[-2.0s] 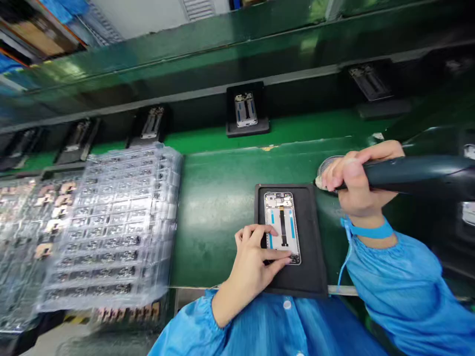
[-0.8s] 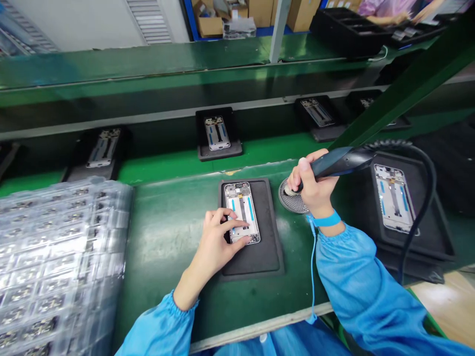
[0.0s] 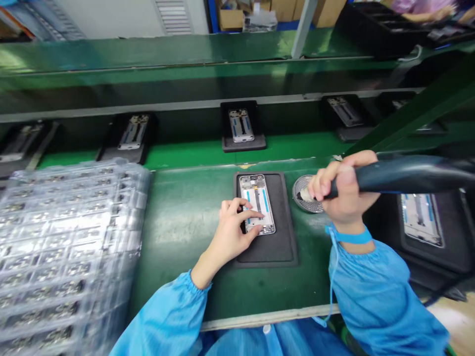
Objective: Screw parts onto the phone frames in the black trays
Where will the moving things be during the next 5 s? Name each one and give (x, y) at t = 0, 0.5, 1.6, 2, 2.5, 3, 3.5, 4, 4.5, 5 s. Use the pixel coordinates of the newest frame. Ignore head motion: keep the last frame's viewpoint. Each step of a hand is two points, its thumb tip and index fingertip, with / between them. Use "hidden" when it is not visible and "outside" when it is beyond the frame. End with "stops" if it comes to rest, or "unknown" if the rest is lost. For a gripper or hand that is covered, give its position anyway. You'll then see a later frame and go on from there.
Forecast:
dark electric screwdriver: (386, 177) (320, 211) (317, 217) (381, 196) (376, 167) (374, 164) (371, 164) (353, 181) (309, 183) (304, 179)
black tray with phone frame: (265, 219) (265, 219) (263, 222) (208, 169) (213, 131) stops
black tray with phone frame: (243, 126) (243, 126) (243, 126) (243, 126) (274, 116) (271, 171) (268, 247) (270, 249) stops
left hand: (260, 226)/(264, 219) (266, 226)/(268, 219) (283, 276)/(263, 216) (222, 202)/(207, 173) (269, 148)/(262, 136) (248, 202)/(255, 205) (255, 289)/(260, 288) (256, 214)/(258, 194) (259, 215)/(262, 195) (259, 216)/(261, 195)
right hand: (336, 170)/(339, 174) (279, 218)/(283, 211) (272, 223)/(283, 215) (332, 182)/(342, 185) (341, 155)/(345, 165) (341, 153)/(344, 162) (334, 155)/(342, 164) (306, 179)/(312, 181) (267, 187)/(280, 186) (256, 181)/(264, 172)

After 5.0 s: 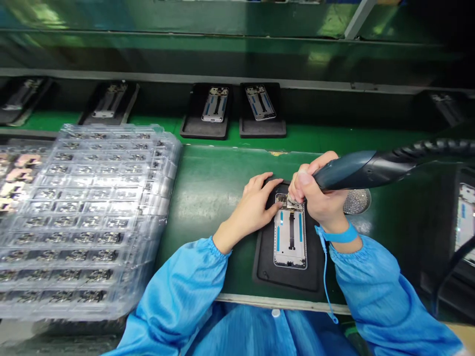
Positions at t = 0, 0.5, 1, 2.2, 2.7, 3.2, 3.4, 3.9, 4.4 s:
dark electric screwdriver: (349, 172) hidden hidden (451, 199) (448, 156) (443, 156) (441, 155) (447, 203) (397, 213)
small black phone part: hidden hidden hidden (296, 259) (299, 226) stops
left hand: (278, 203)/(284, 184) (137, 210)/(138, 222) unknown

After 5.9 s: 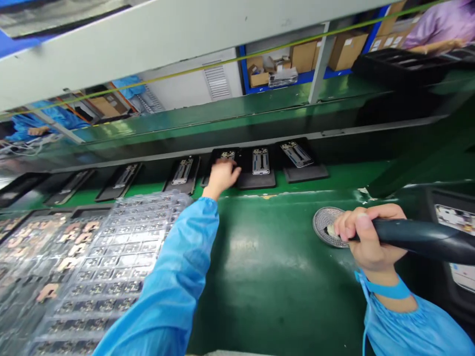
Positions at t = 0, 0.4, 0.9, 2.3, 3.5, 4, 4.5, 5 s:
dark electric screwdriver: (405, 233) (418, 206) (403, 199) (327, 206) hidden (355, 220) (358, 218) (374, 224)
black tray with phone frame: (257, 166) (265, 165) (277, 265) (280, 277) stops
small black phone part: hidden hidden hidden hidden hidden hidden (282, 267) (295, 274)
left hand: (253, 177)/(248, 169) (260, 185)/(262, 186) (285, 324)/(286, 327) (288, 242)/(292, 231) unknown
right hand: (354, 214)/(364, 221) (377, 191)/(388, 200) (363, 188)/(376, 195) (290, 208)/(305, 208) unknown

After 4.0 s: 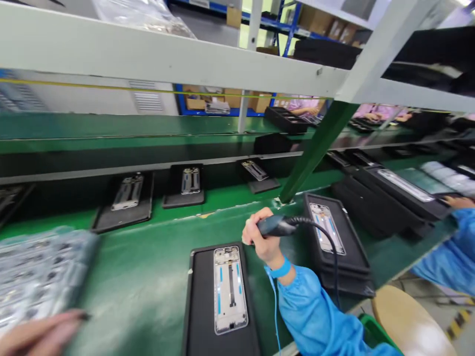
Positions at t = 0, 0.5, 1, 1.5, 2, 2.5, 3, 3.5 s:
dark electric screwdriver: (273, 226) (275, 225) (284, 227) (290, 224) (299, 202) (281, 204) (277, 209) (262, 249)
small black phone part: hidden (223, 292) (238, 295) (238, 297) (240, 288) stops
right hand: (247, 221)/(255, 224) (250, 219)/(258, 222) (255, 221)/(264, 224) (260, 217)/(270, 222) (275, 198)/(285, 203) (258, 202)/(267, 206) (256, 207)/(267, 209) (235, 264)/(243, 260)

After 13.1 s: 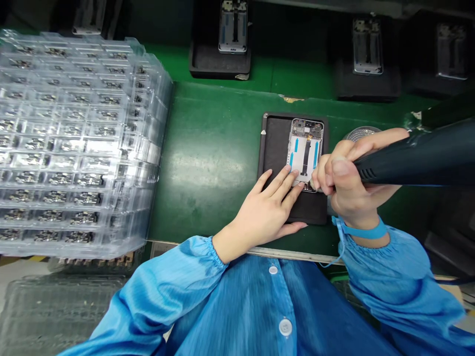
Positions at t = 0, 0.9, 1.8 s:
dark electric screwdriver: hidden outside (462, 172)
black tray with phone frame: (444, 55) (444, 55) (466, 12)
black tray with phone frame: (294, 169) (302, 116) outside
small black phone part: (308, 187) (302, 142) hidden
left hand: (304, 224)/(301, 184) (290, 173)/(291, 143) (342, 75)/(347, 74)

